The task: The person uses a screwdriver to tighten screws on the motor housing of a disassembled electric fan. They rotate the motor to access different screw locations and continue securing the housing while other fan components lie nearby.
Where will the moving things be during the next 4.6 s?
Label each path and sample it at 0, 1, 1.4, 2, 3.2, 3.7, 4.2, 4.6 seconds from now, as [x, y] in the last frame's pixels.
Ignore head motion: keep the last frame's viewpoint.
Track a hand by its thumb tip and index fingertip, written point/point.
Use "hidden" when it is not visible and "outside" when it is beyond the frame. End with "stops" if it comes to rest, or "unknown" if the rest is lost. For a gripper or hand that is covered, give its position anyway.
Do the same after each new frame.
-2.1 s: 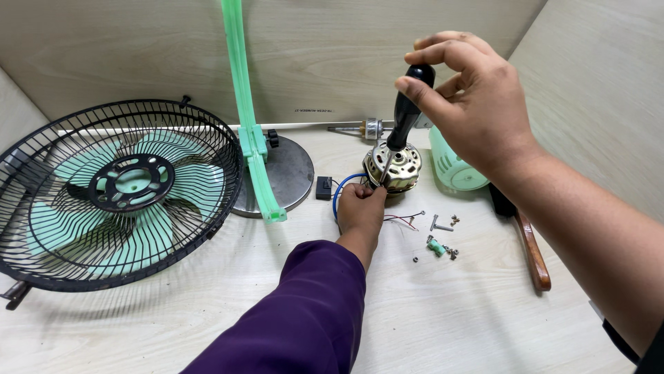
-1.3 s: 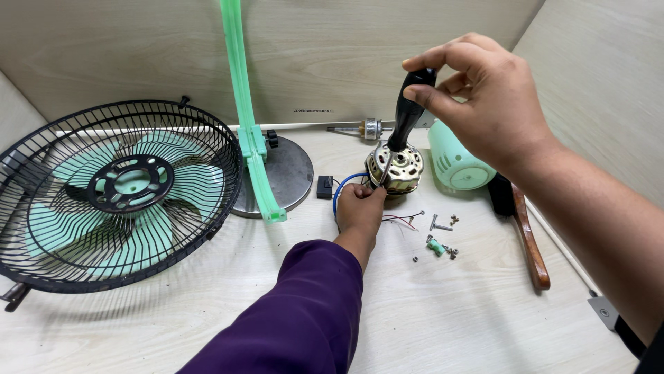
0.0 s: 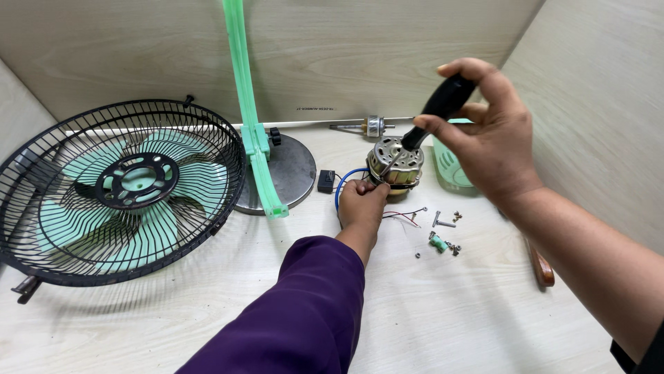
black-handled screwdriver: [427, 123] [457, 181] [455, 193] [449, 188] [449, 188] hidden hidden hidden
long silver bolt: [436, 218] [436, 218] [436, 218] hidden [452, 178] [419, 168] [416, 172] [410, 167]
left hand: [388, 186]/[369, 191] [386, 182]/[375, 182] [385, 187]/[376, 182] [393, 187]/[371, 182] [399, 163]/[354, 166] [406, 166]/[387, 179] [410, 182]/[374, 193] [404, 194]/[373, 189]
right hand: [415, 120]/[440, 73] [460, 211]/[469, 198] [461, 214]/[460, 195] [445, 232]/[432, 218] [450, 183]/[448, 179] [426, 172]/[420, 164] [420, 178]/[414, 164] [415, 171]/[408, 162]

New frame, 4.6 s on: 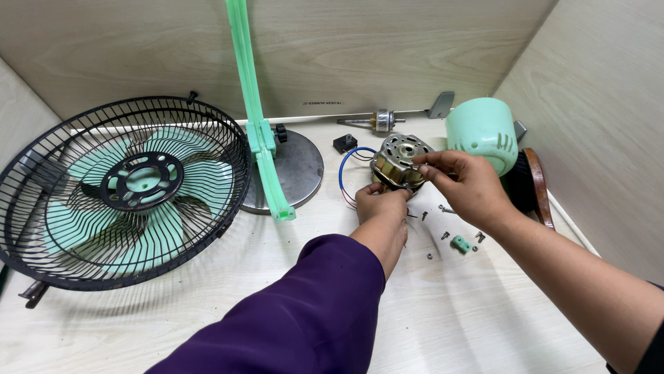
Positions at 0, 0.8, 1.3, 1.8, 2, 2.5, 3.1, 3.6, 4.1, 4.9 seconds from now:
metal fan motor with wires: [402, 163] [396, 162] [397, 161] [395, 162] [391, 163] [394, 164] [395, 167] [387, 169] stops
long silver bolt: [418, 166] [408, 166] [427, 148] [423, 154] [420, 157] [419, 154] [429, 153] [435, 158] [439, 178] [417, 159]
left hand: [411, 193]/[379, 188] [399, 189]/[371, 181] [395, 190]/[374, 181] [382, 186]/[366, 177] [366, 185]/[352, 178] [383, 180]/[369, 174] [413, 193]/[370, 167] [369, 181]/[353, 172] [374, 197]/[346, 165] [352, 177]/[360, 188]
right hand: [422, 170]/[416, 160] [412, 170]/[408, 159] [431, 154]/[431, 145] [429, 155]/[433, 156] [435, 150]/[435, 153] [432, 146]/[433, 151] [442, 140]/[437, 147] [430, 154]/[428, 157] [444, 172]/[435, 165] [427, 152]/[423, 148]

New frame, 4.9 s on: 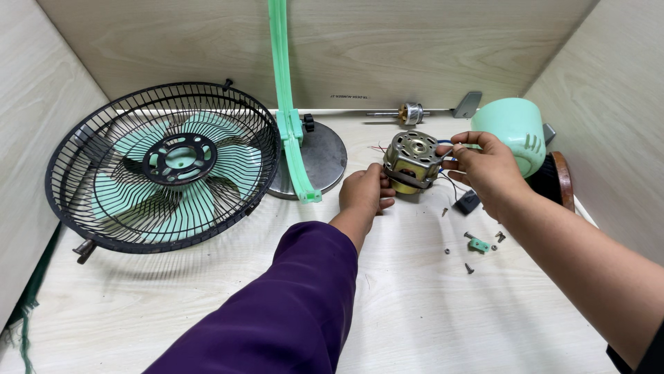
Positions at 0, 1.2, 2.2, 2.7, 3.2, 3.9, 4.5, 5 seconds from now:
long silver bolt: [446, 153] [417, 178] [416, 186] [413, 188] [410, 189] [420, 188] [420, 178] [412, 184]
left hand: [379, 168]/[386, 179] [408, 185]/[411, 197] [411, 186]/[410, 199] [409, 189]/[408, 200] [412, 194]/[409, 200] [415, 204]/[412, 202] [403, 196]/[402, 202] [406, 195]/[405, 200]
right hand: [457, 146]/[453, 142] [422, 179]/[425, 173] [417, 229]/[413, 181] [429, 216]/[418, 185] [465, 209]/[451, 194] [417, 196]/[426, 185] [428, 192]/[426, 179] [434, 195]/[418, 181]

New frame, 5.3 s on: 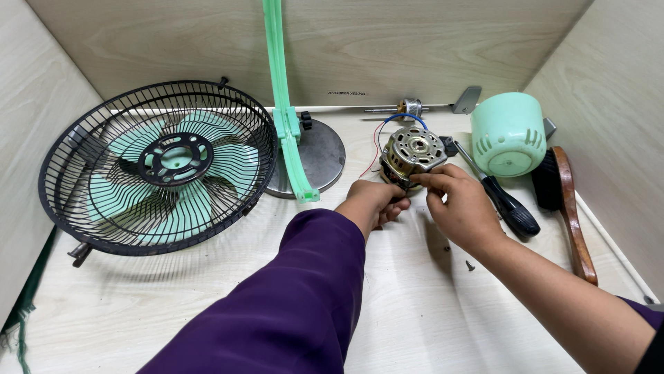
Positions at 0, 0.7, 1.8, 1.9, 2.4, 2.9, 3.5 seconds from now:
black-handled screwdriver: [497, 193] [497, 193] [497, 193] [488, 190] [494, 191] [487, 150] [478, 118]
left hand: [403, 191]/[403, 198] [404, 191]/[408, 200] [407, 173]/[406, 192] [409, 172]/[405, 191] [407, 173]/[404, 193] [404, 174]/[402, 191] [401, 170]/[403, 191]
right hand: [430, 192]/[414, 178] [431, 192]/[412, 177] [466, 192]/[456, 174] [483, 198]/[479, 177] [505, 210]/[512, 182] [508, 162]/[518, 143] [524, 93]/[570, 56]

